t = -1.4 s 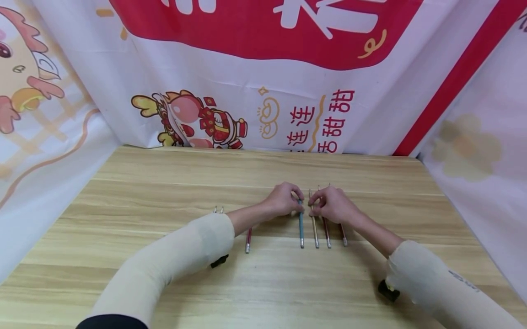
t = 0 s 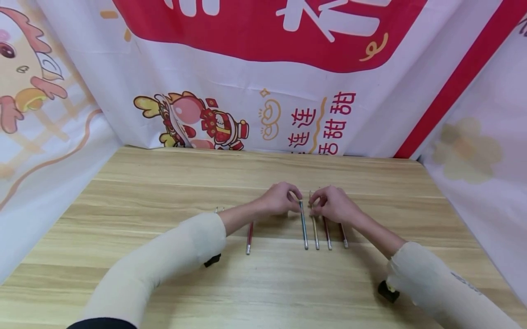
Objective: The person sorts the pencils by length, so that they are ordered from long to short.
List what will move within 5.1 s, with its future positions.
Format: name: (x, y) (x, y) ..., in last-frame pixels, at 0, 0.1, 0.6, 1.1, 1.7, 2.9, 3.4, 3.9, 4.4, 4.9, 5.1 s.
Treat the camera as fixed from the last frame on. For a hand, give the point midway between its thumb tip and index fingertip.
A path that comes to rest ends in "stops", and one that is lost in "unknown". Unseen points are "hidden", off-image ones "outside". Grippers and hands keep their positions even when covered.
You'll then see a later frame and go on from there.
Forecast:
short red pencil: (251, 233) (251, 233) (251, 233) (251, 233) (250, 232) (259, 228) (266, 227) (265, 227) (269, 226) (274, 225) (276, 224)
short blue pencil: (222, 216) (222, 216) (222, 216) (222, 216) (222, 216) (222, 216) (222, 216) (221, 229) stops
left hand: (297, 205) (293, 203) (270, 197) (249, 196) (231, 201) (219, 204) (220, 210) (222, 214) (224, 215) stops
right hand: (306, 208) (305, 206) (291, 207) (273, 210) (249, 219) (249, 224) (256, 221) (257, 221) (258, 222) (260, 218) (264, 215)

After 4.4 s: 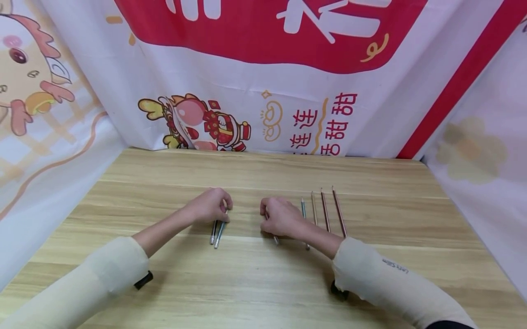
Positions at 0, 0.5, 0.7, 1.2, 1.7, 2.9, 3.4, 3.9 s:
short red pencil: (271, 227) (275, 225) (278, 225) (286, 223) (290, 222) (297, 224) stops
short blue pencil: (221, 229) (221, 228) (222, 228) (222, 227) (226, 224) (227, 224) (240, 220) (254, 219)
left hand: (227, 215) (228, 216) (228, 216) (229, 217) (232, 213) (231, 216) (244, 209) (256, 208)
right hand: (260, 222) (262, 219) (265, 215) (275, 210) (281, 209) (289, 211) (289, 215) (288, 217)

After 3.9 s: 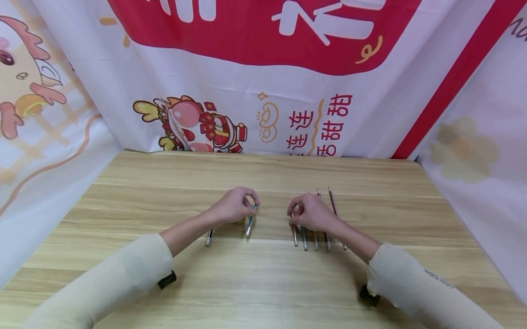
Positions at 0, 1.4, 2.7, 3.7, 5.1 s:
short blue pencil: (251, 220) (276, 228) stops
left hand: (253, 210) (277, 219) (278, 218) (228, 206) (216, 218)
right hand: (285, 218) (284, 220) (284, 219) (272, 219) (271, 221)

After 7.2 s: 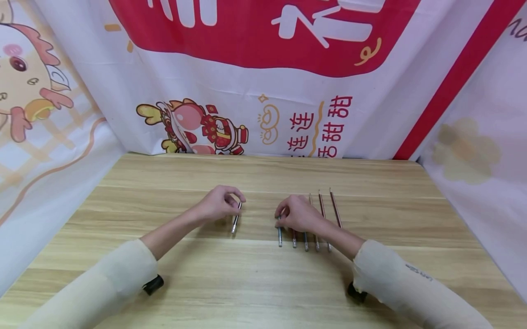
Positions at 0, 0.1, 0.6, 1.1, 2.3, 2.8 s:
short black pencil: (237, 217) (240, 216) (255, 223) (264, 226) stops
left hand: (239, 208) (241, 208) (257, 213) (265, 216) stops

